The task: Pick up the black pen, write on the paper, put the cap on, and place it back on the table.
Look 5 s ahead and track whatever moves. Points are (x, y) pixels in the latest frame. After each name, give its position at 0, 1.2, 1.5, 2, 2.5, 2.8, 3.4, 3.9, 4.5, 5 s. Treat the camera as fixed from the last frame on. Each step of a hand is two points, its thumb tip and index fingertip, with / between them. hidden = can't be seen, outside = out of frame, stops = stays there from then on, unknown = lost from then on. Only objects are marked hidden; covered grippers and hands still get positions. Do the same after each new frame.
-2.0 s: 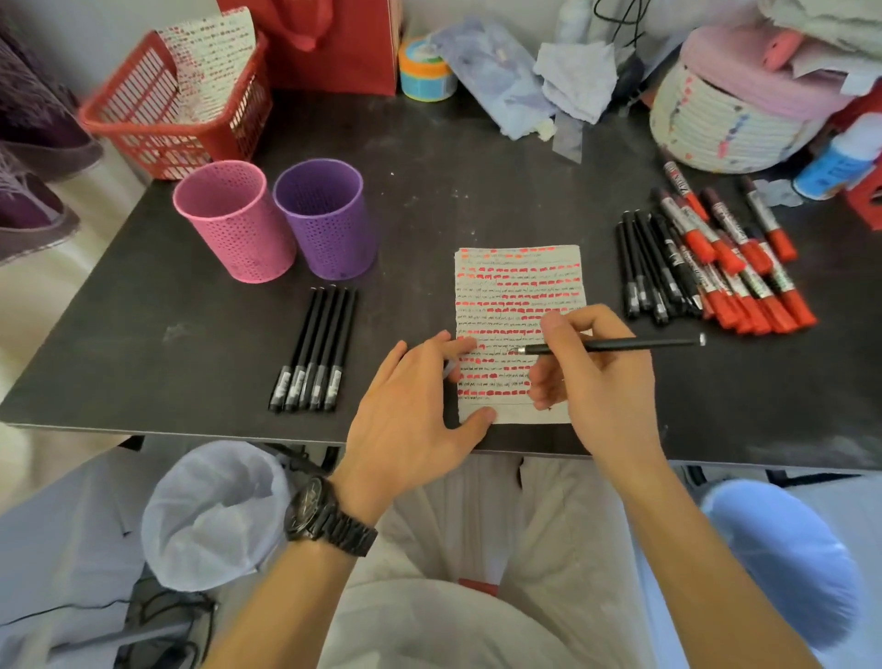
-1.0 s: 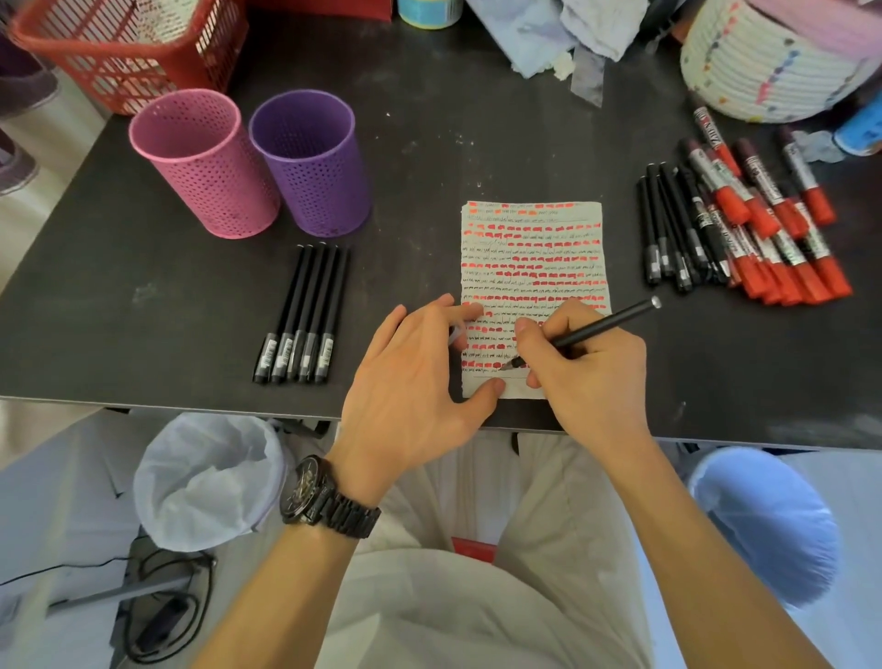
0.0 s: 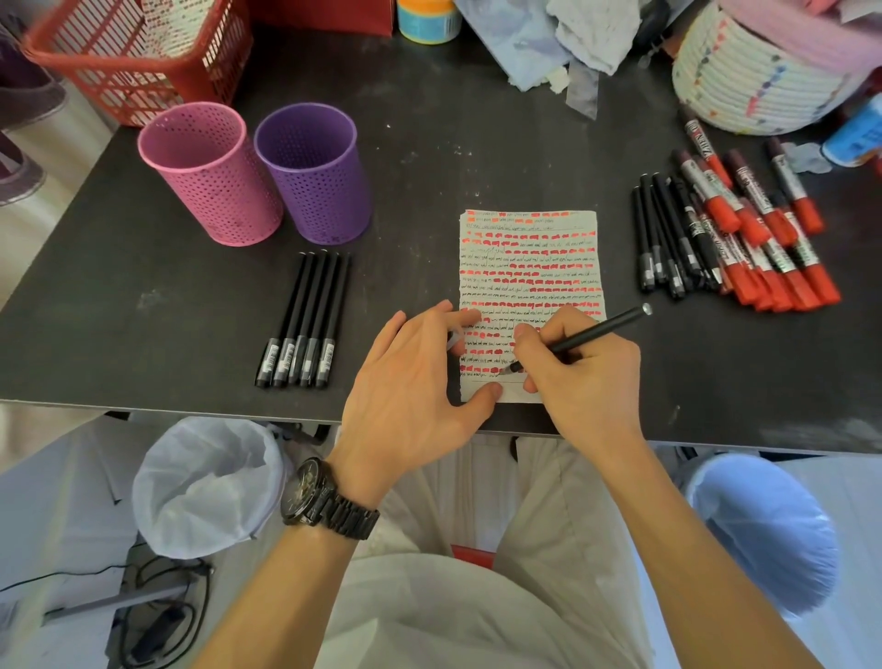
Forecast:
black pen: (576, 339) (613, 300) (609, 302) (582, 312) (544, 318) (529, 324) (282, 234) (236, 320) (273, 304) (276, 309)
left hand: (494, 386)/(466, 315) (476, 331)/(478, 296) (475, 335)/(474, 312) (478, 342)/(485, 318) (488, 347)/(485, 306) (487, 352)/(487, 317) (289, 306)/(291, 287) (226, 339)/(230, 340) (265, 330)/(264, 319) (275, 336)/(260, 316)
right hand: (523, 329)/(533, 358) (590, 289)/(575, 304) (584, 290)/(571, 305) (562, 299)/(550, 315) (530, 319)/(520, 320) (521, 321)/(514, 320) (492, 349)/(500, 321) (484, 351)/(508, 306) (482, 353)/(503, 309) (483, 351)/(501, 311)

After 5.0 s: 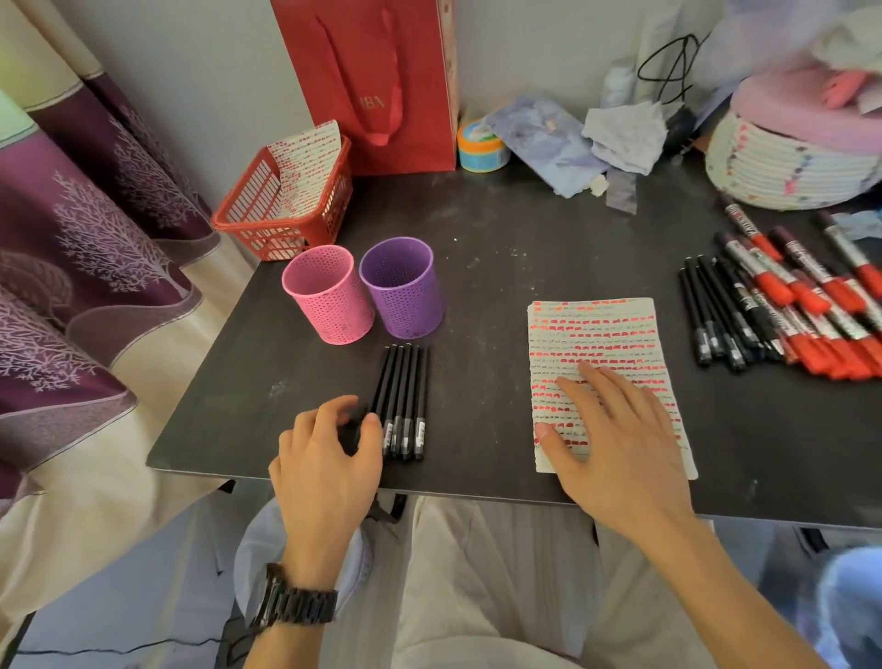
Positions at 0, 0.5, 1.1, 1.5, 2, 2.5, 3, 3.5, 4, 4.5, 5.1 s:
black pen: hidden hidden hidden hidden hidden (715, 265) (661, 394) (646, 409) (635, 411) (635, 412) (680, 408)
left hand: (371, 417)/(358, 400) (425, 432)/(421, 387) (555, 407)/(560, 366) (551, 405)/(558, 364) (550, 407)/(556, 369) (549, 406)/(556, 365) (550, 407)/(556, 369) (590, 428)/(588, 390) (592, 429)/(559, 449) (604, 437)/(546, 456) (568, 462)/(543, 400)
right hand: (546, 426)/(561, 388) (546, 424)/(557, 385) (619, 384)/(634, 358) (689, 331)/(711, 323) (689, 318)/(720, 326) (702, 301)/(722, 322) (626, 399)/(628, 402) (614, 405)/(607, 402) (614, 406)/(598, 413) (625, 395)/(611, 407) (627, 373)/(617, 399)

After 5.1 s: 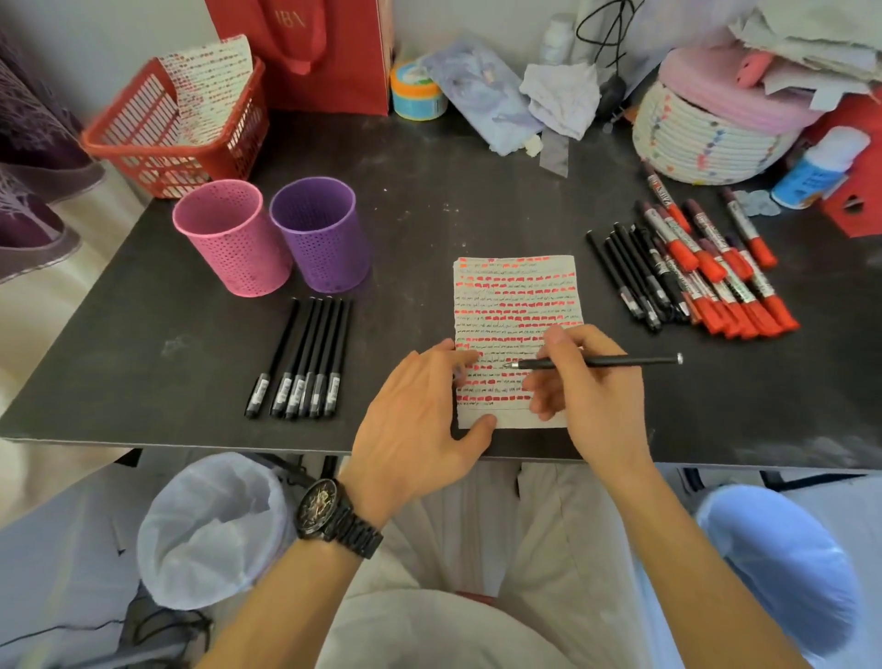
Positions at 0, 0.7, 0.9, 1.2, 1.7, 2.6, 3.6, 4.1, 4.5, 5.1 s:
black pen: (595, 361) (573, 375) (570, 375) (570, 374) (571, 374) (590, 362) (563, 365) (530, 373) (515, 376) (344, 308)
paper with red and black scribbles: (520, 338) (520, 338) (520, 338) (520, 338) (520, 338) (520, 338) (520, 338) (520, 338) (520, 338) (541, 322)
left hand: (490, 417)/(468, 357) (493, 411)/(463, 361) (494, 411)/(462, 365) (494, 410)/(464, 364) (494, 413)/(464, 365) (442, 338)/(457, 347) (470, 370)/(469, 349) (477, 382)/(480, 358) (479, 386)/(482, 364) (314, 351)/(309, 331)
right hand: (549, 328)/(539, 354) (518, 363)/(531, 389) (517, 362)/(529, 390) (517, 365)/(529, 391) (520, 363)/(532, 390) (559, 319)/(542, 343) (552, 342)/(543, 357) (513, 360)/(507, 363) (508, 357)/(500, 365) (495, 389)/(493, 374)

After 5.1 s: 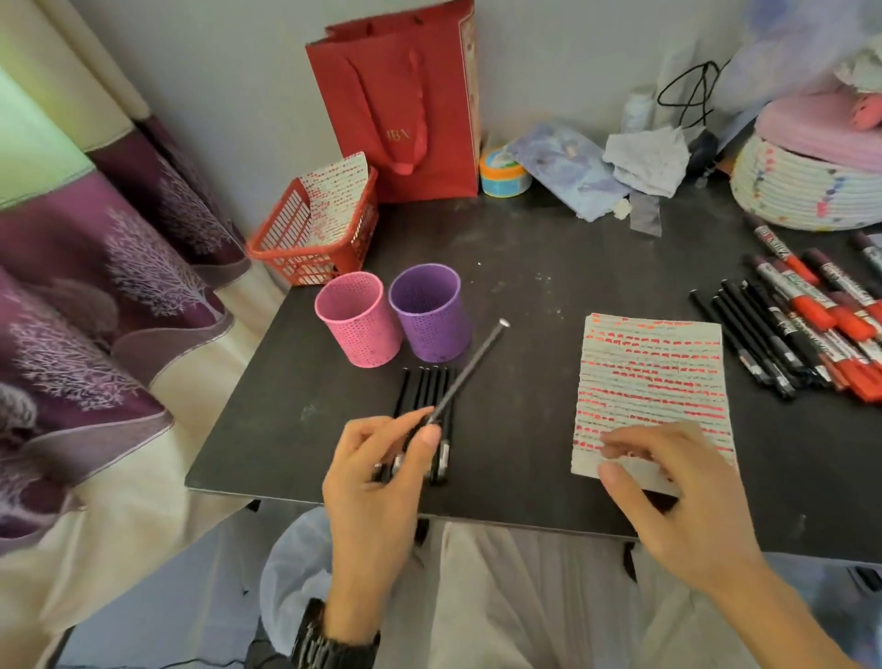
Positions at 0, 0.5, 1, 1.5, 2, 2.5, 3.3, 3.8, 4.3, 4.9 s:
black pen: (458, 383) (380, 420) (392, 417) stops
black pen: hidden hidden hidden hidden hidden (748, 325) (744, 327) (733, 435) (685, 449) (688, 456)
paper with red and black scribbles: (653, 397) (634, 409) stops
left hand: (435, 425)/(431, 407) (365, 440)/(363, 429) (383, 438)/(378, 424) (390, 441)/(379, 419) (574, 434)/(584, 400) (567, 426)/(578, 399) (566, 428)/(579, 397) (568, 430)/(577, 402) (639, 458)/(643, 434) (658, 466)/(592, 498)
right hand: (607, 464)/(603, 446) (592, 455)/(604, 427) (593, 461)/(596, 433) (600, 459)/(598, 432) (609, 456)/(607, 441) (736, 341)/(753, 316) (733, 329)/(729, 335) (688, 449)/(693, 443) (658, 450)/(641, 428) (678, 440)/(659, 448)

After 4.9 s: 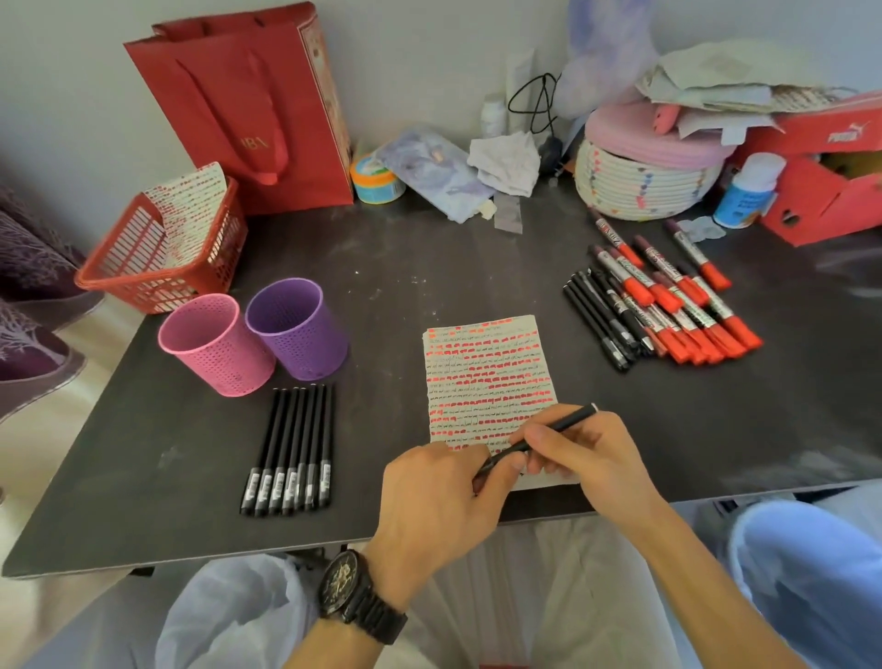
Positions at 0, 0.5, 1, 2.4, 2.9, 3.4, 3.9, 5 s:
black pen: (539, 437) (589, 393) (551, 424) (547, 430) (549, 429) (566, 418) (541, 410) (512, 428)
left hand: (515, 451)/(464, 493) (462, 473)/(443, 431) (465, 480)/(444, 424) (471, 476)/(445, 425) (468, 475)/(445, 425) (405, 416)/(428, 426) (437, 429)/(430, 416) (457, 444)/(459, 425)
right hand: (529, 424)/(513, 434) (593, 379)/(575, 391) (496, 398)/(509, 425) (503, 421)/(520, 445) (505, 418)/(523, 442) (516, 383)/(524, 417) (529, 397)/(526, 403) (496, 417)/(497, 429)

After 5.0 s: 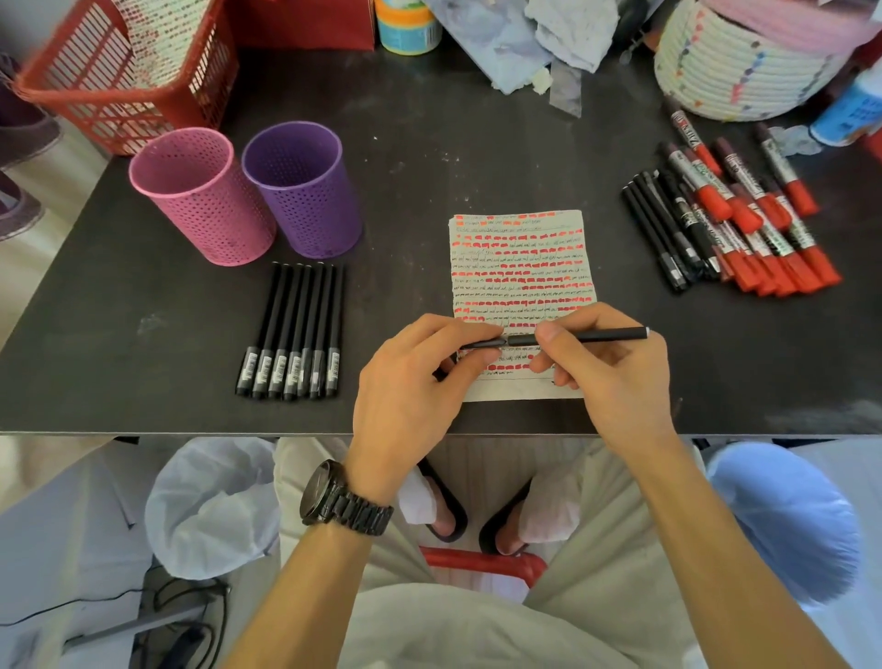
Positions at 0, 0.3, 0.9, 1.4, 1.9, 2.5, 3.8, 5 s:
black pen: (555, 338) (544, 340) (475, 300) (212, 331) (250, 318) (242, 330) stops
black pen: hidden hidden hidden hidden hidden hidden (656, 214) (594, 330)
paper with red and black scribbles: (525, 302) (525, 302) (560, 288) (553, 294) stops
left hand: (490, 348)/(493, 327) (491, 358)/(491, 332) (427, 335)/(425, 311) (200, 357)/(191, 334) (220, 349)/(234, 335) (475, 316)/(482, 282) (492, 325)/(500, 291) (547, 359)/(530, 319)
right hand: (541, 323)/(542, 336) (526, 329)/(526, 335) (521, 351)/(520, 343) (502, 355)/(516, 318) (502, 353)/(515, 319) (502, 372)/(501, 338) (639, 247)/(662, 258) (559, 331)/(554, 316)

